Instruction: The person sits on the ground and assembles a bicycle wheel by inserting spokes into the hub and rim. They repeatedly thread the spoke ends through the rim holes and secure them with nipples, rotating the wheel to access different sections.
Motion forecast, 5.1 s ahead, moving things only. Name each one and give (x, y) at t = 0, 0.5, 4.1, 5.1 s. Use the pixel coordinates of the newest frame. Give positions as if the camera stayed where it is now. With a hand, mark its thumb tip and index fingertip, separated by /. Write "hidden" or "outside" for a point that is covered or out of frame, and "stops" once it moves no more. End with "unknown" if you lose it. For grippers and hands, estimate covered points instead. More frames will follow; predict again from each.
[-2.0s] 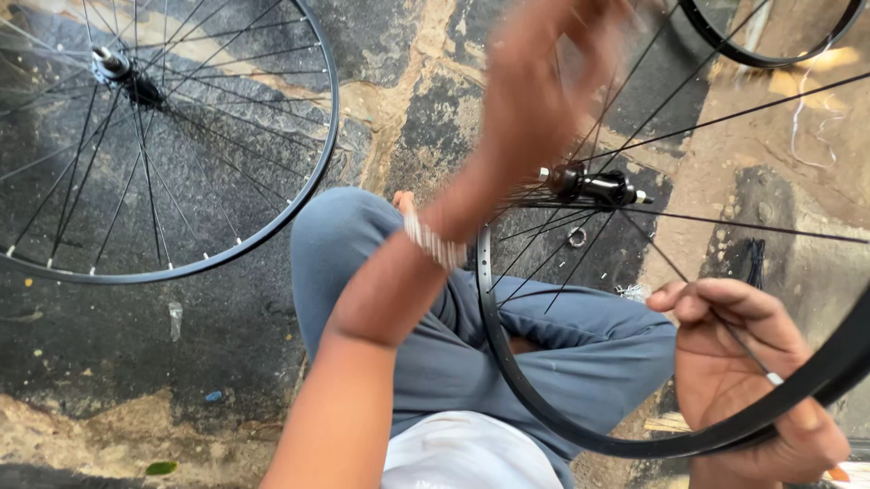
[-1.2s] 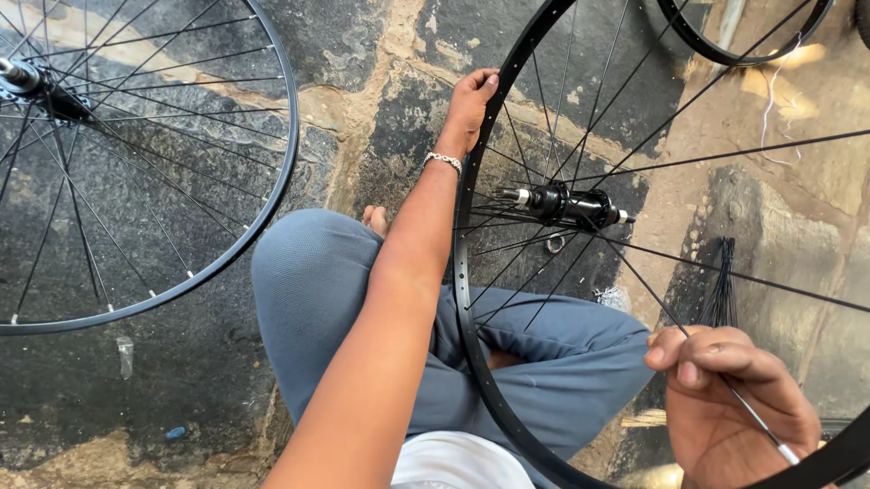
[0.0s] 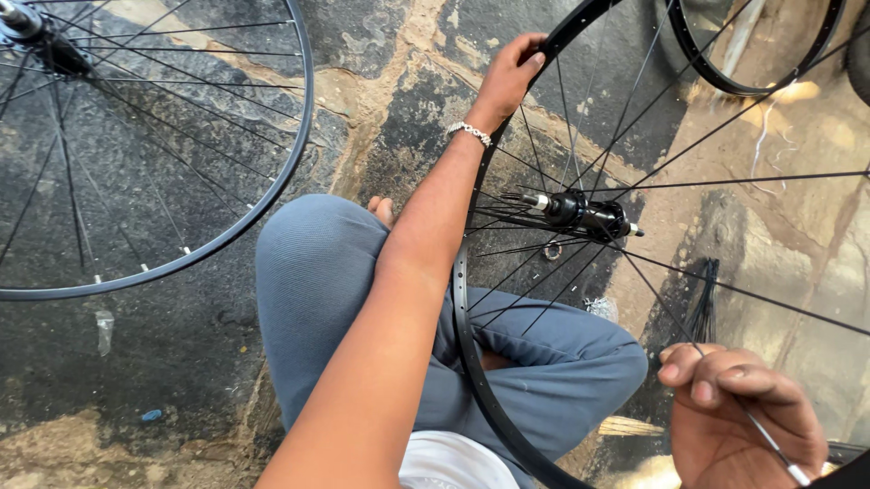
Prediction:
black partly laced bicycle wheel: (587, 215) (557, 233) (585, 267) (546, 267)
left hand: (556, 41)/(569, 23) (531, 68)/(541, 45) (693, 253)/(686, 239) (654, 440)/(664, 427)
right hand: (802, 446)/(730, 394) (729, 459)/(675, 405) (704, 437)/(655, 372) (681, 434)/(710, 437)

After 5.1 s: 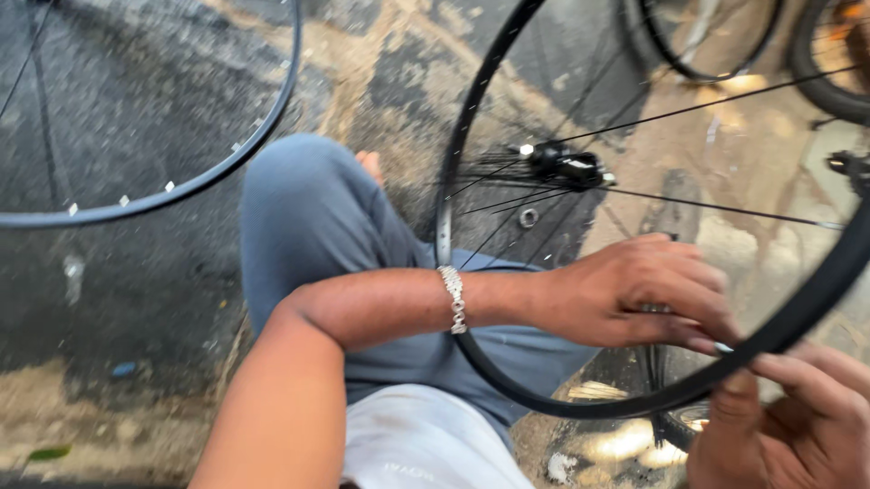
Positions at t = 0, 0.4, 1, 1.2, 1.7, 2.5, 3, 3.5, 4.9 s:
left hand: (714, 364)/(727, 349) (731, 357)/(734, 346) (734, 347)/(732, 334) (738, 353)/(733, 339) (741, 345)/(727, 327) (727, 347)/(731, 326) (723, 347)/(722, 329) (708, 351)/(713, 338) (697, 358)/(717, 341)
right hand: (729, 367)/(767, 370) (737, 386)/(753, 379) (728, 369)/(741, 361) (725, 369)/(736, 362) (731, 350)/(740, 341) (744, 362)/(757, 352) (823, 341)/(814, 330) (766, 74)/(780, 62) outside

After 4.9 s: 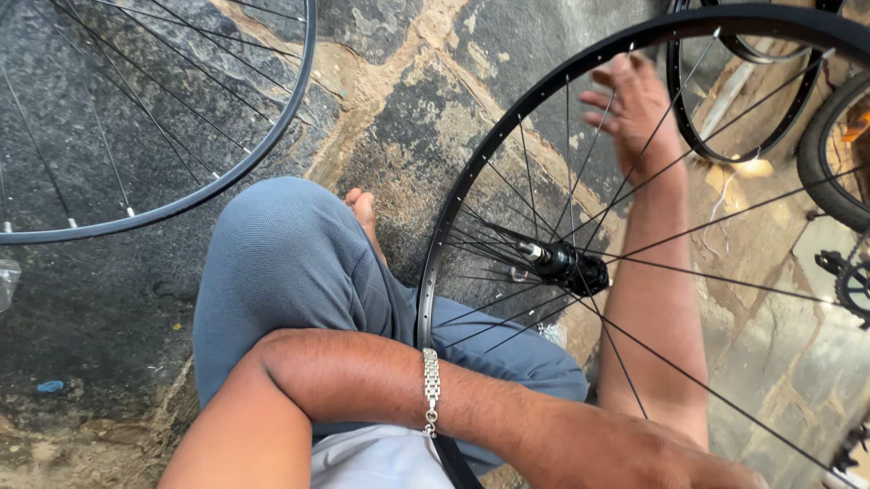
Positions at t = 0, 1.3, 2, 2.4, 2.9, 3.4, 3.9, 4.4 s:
black partly laced bicycle wheel: (568, 268) (581, 288) (589, 291) (580, 284) (576, 279) (573, 276) (573, 277) (584, 287)
right hand: (623, 66)/(623, 48) outside outside outside outside outside outside outside

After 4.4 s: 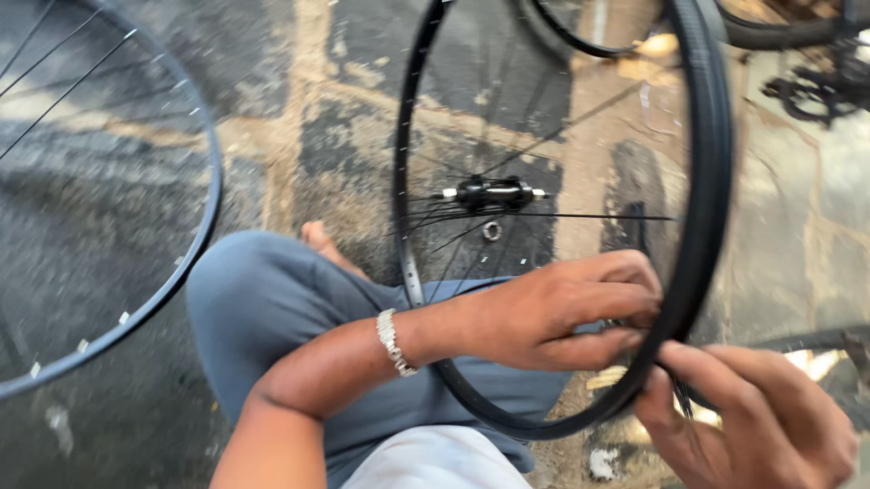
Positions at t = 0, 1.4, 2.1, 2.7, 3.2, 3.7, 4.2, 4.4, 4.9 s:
black partly laced bicycle wheel: (493, 194) (530, 194) (537, 211) (551, 236) (586, 243) (591, 245) (594, 247) (594, 244) (582, 244)
left hand: (631, 350)/(638, 333) (623, 349)/(622, 330) (617, 348)/(638, 337) (622, 301)/(627, 289) (623, 300)/(631, 280) (616, 303)/(628, 285) (632, 305)/(631, 293) (637, 302)/(640, 285) (637, 290)/(642, 287)
right hand: (664, 367)/(680, 353) (632, 361)/(656, 344) (556, 429)/(625, 364) (513, 404)/(545, 378) (526, 408)/(557, 382) (525, 412)/(560, 381) (527, 409)/(558, 382) (531, 412)/(561, 384) (536, 409)/(566, 392)

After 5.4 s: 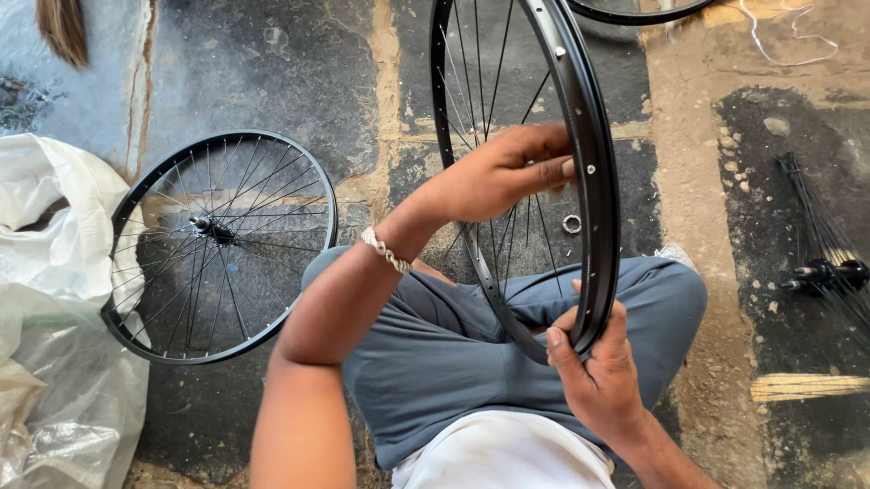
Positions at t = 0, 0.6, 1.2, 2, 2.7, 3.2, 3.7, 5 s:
black partly laced bicycle wheel: (514, 166) (508, 175) (501, 149) (508, 157) (502, 154) (502, 151) (501, 154) (507, 129)
left hand: (564, 161)/(574, 166) (486, 217)/(474, 227) (500, 190)/(500, 214) (527, 256)/(532, 237) (480, 188)/(484, 179) (477, 189)/(482, 182) (500, 268)/(501, 259) (484, 259)/(474, 281)
right hand: (553, 333)/(577, 290) (550, 328)/(557, 301) (567, 274)/(568, 263) (530, 329)/(528, 321) (536, 318)/(535, 310) (538, 315)/(535, 308) (544, 315)/(533, 300) (563, 249)/(572, 242)

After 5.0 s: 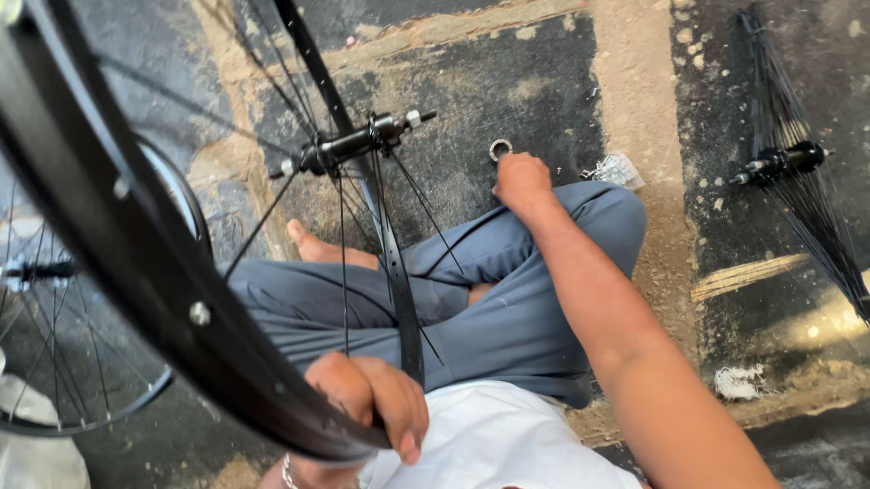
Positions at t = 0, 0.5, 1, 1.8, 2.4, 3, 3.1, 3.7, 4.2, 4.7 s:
black partly laced bicycle wheel: (351, 144) (343, 138) (349, 160) (323, 257) (304, 285) (278, 293) (272, 295) (261, 299) (265, 293) (252, 307)
small silver spoke nipple: hidden hidden hidden hidden (587, 155) (537, 235) (532, 265) (380, 442) hidden hidden
left hand: (345, 419)/(348, 421) (330, 398)/(347, 409) (393, 379)/(426, 374) (369, 358)/(416, 355) (370, 365)/(413, 371) (366, 364)/(411, 372) (365, 367)/(410, 375) (369, 367)/(410, 378) (379, 365)/(421, 373) (365, 389)/(414, 383)
right hand: (497, 184)/(507, 173) (558, 161)/(564, 157) (555, 166)/(559, 160) (541, 162)/(549, 153) (593, 157)/(590, 148) (552, 245)/(542, 227) (544, 272)/(535, 255) (390, 452)/(394, 443) (371, 472)/(369, 470) (380, 467)/(366, 468)

